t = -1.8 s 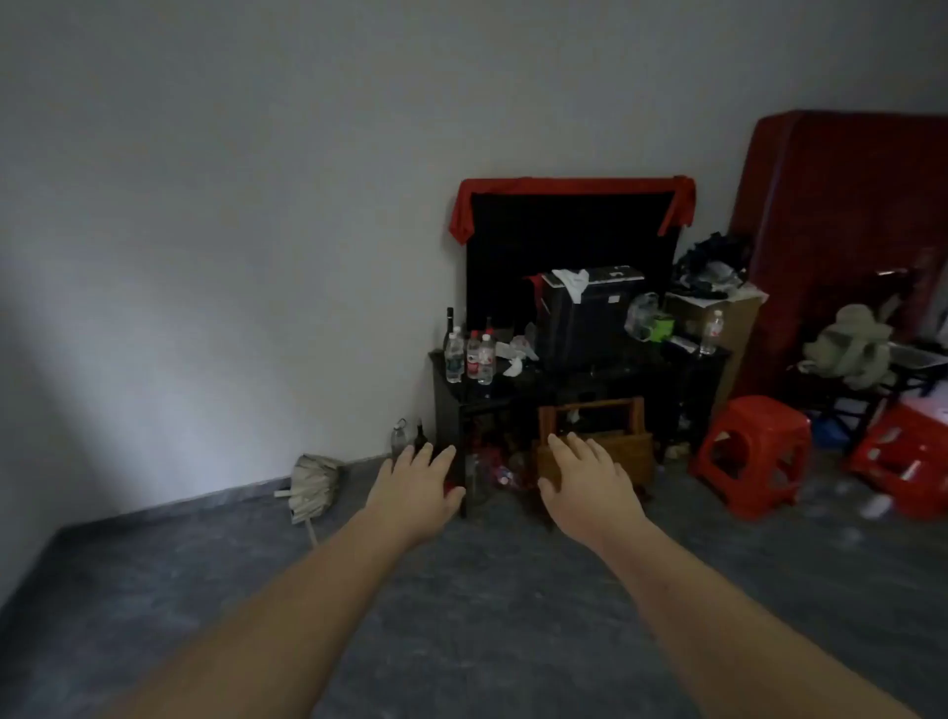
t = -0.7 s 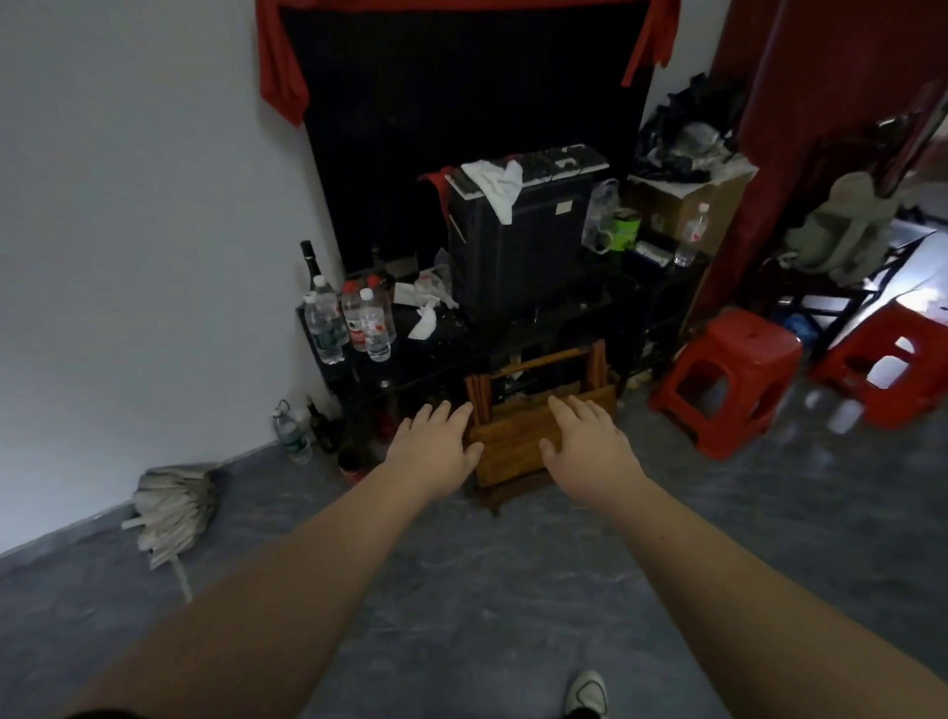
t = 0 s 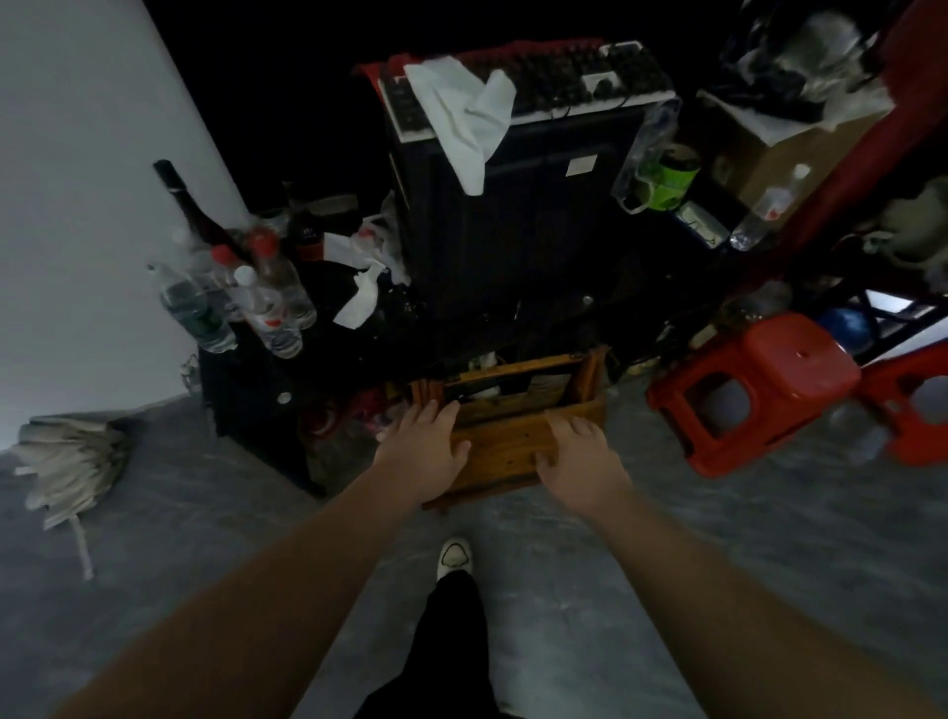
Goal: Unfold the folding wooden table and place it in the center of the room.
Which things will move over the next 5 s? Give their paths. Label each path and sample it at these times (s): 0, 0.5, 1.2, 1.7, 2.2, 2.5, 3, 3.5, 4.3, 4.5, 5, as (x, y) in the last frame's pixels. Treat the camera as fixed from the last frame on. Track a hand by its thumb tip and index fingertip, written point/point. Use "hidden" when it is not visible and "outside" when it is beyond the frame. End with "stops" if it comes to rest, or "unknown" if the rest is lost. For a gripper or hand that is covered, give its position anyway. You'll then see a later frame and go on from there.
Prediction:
folding wooden table: (507, 437) (507, 437) (507, 437) (514, 442) (519, 462) (534, 473) (565, 559) outside outside outside outside
left hand: (468, 435)/(455, 396) (497, 381)/(489, 356) (499, 383)/(495, 357) (503, 413)/(501, 397) (511, 447)/(505, 445) (525, 456)/(518, 445) (556, 539)/(549, 529) outside outside outside outside
right hand: (539, 450)/(550, 408) (546, 385)/(551, 357) (539, 382)/(530, 353) (548, 406)/(538, 391) (549, 438)/(552, 431) (570, 449)/(576, 444) (609, 574)/(616, 570) outside outside outside outside

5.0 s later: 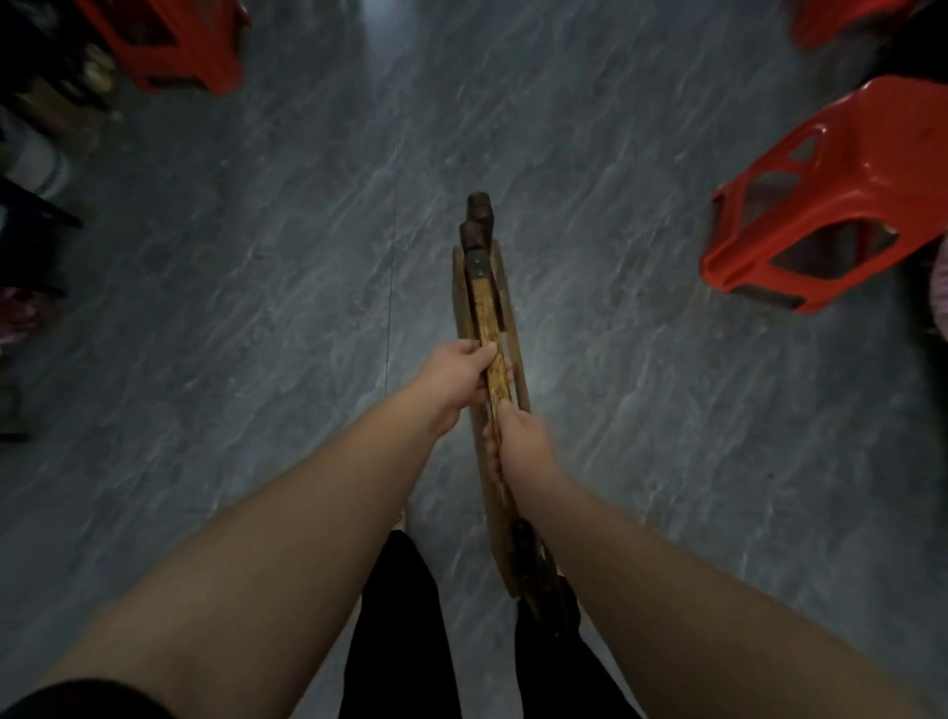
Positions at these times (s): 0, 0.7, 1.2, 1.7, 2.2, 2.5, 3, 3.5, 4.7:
folding wooden table: (498, 388) (516, 364) (517, 367) (517, 353) (517, 354) (517, 354) (517, 354) (522, 355) (517, 341)
left hand: (491, 348)/(502, 357) (525, 319)/(532, 326) (530, 322)/(533, 326) (527, 368)/(523, 358) (502, 495)/(497, 454) (489, 554)/(482, 510) (513, 529)/(495, 493) (518, 498)/(501, 464) (446, 505)/(441, 469)
right hand: (501, 401)/(484, 434) (532, 364)/(518, 381) (530, 362)/(520, 383) (546, 394)/(541, 391) (578, 510)/(573, 469) (576, 569)/(576, 520) (550, 533)/(562, 494) (528, 499)/(544, 464) (600, 506)/(607, 469)

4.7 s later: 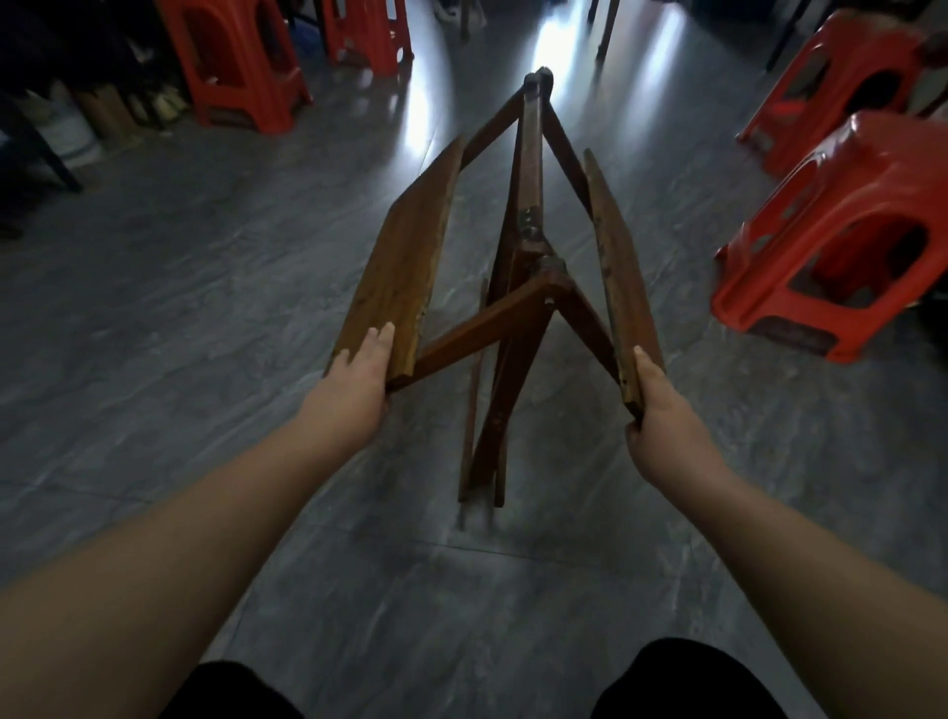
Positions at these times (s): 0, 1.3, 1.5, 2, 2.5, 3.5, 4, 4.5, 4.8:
folding wooden table: (511, 282) (517, 216) (516, 205) (511, 176) (515, 173) (593, 222) (589, 269) (578, 311) (575, 310)
left hand: (381, 395)/(385, 321) (309, 288)/(372, 198) (293, 280)/(363, 180) (264, 242)/(341, 150) (297, 220)/(358, 133) (444, 269)/(497, 203) (470, 343)/(527, 289) (499, 433)/(534, 370) (508, 441)/(531, 370)
right hand: (625, 418)/(636, 346) (688, 316)/(656, 229) (702, 290)/(650, 205) (730, 241)/(653, 161) (739, 178)/(646, 121) (739, 338)/(702, 236) (673, 421)/(655, 315) (604, 465)/(612, 381) (601, 462)/(612, 385)

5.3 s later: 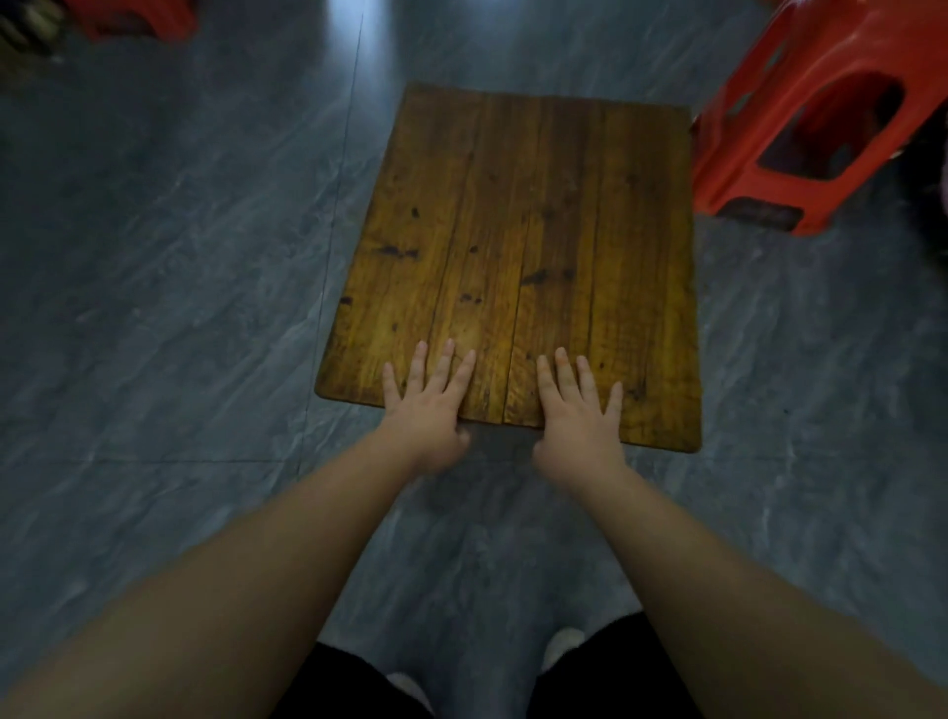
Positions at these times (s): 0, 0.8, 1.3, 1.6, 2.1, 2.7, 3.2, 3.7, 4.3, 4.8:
folding wooden table: (521, 252) (521, 252) (523, 227) (509, 192) (493, 157) (482, 98) (476, 38) outside outside outside
left hand: (466, 425)/(468, 345) (482, 426)/(479, 331) (487, 389)/(469, 323) (494, 348)/(471, 288) (485, 299)/(465, 235) (467, 218)/(451, 158) (457, 147)/(453, 91) (459, 90)/(453, 40) (454, 42)/outside (437, 50)/outside
right hand: (542, 432)/(548, 351) (551, 440)/(580, 364) (560, 406)/(573, 345) (562, 357)/(571, 299) (554, 297)/(557, 241) (534, 213)/(537, 161) (528, 144)/(522, 89) (522, 83)/(517, 37) (512, 38)/outside (510, 37)/outside

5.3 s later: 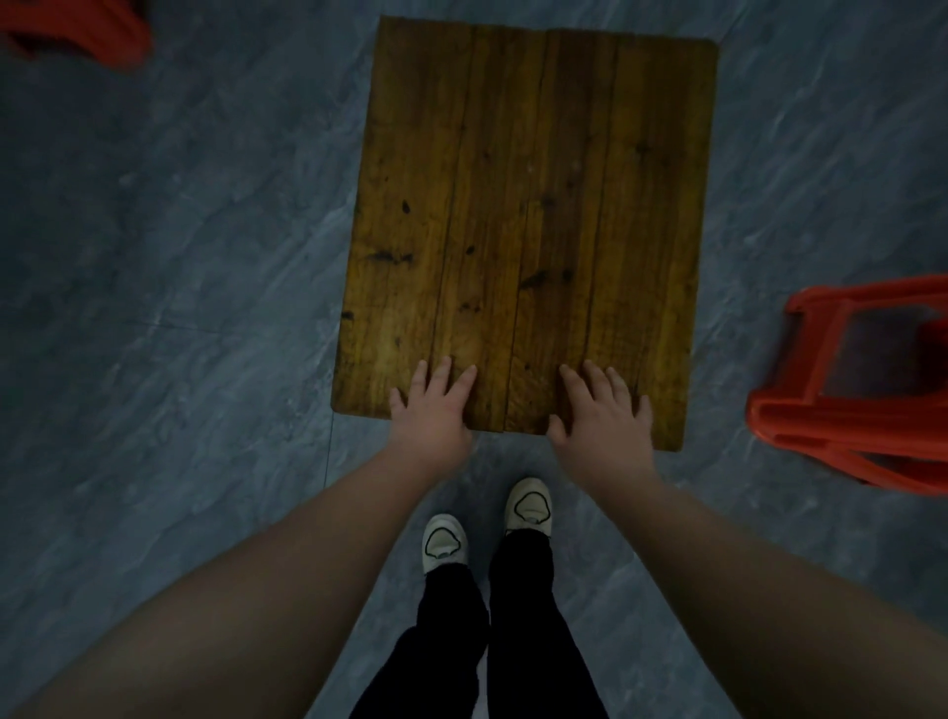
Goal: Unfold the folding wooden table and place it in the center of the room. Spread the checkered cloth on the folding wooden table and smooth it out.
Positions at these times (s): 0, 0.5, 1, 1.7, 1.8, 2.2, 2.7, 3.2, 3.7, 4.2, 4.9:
left hand: (464, 418)/(470, 360) (488, 295)/(472, 234) (510, 243)/(494, 188) (476, 187)/(469, 134) (460, 152)/(448, 95) outside unknown
right hand: (552, 411)/(569, 361) (563, 305)/(584, 253) (544, 248)/(573, 206) (586, 220)/(599, 180) (602, 199)/(618, 147) unknown

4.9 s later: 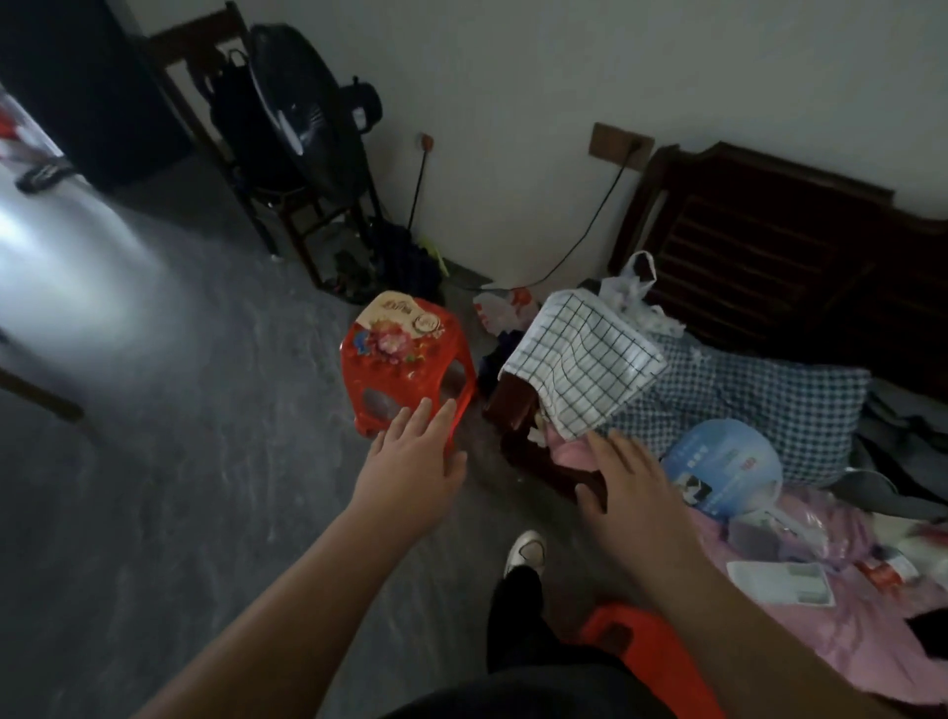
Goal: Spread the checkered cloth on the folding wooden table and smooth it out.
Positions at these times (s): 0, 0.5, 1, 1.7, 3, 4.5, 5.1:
white checkered cloth: (584, 359) (584, 359) (584, 359) (584, 348) (296, 325) outside hidden
left hand: (463, 448)/(447, 392) (491, 312)/(484, 285) (497, 364)/(501, 343) (501, 362)/(512, 347) (183, 347)/(178, 341) unknown
right hand: (579, 485)/(595, 428) (562, 333)/(577, 308) (549, 389)/(564, 367) (549, 387)/(554, 371) (322, 312)/(328, 320) unknown

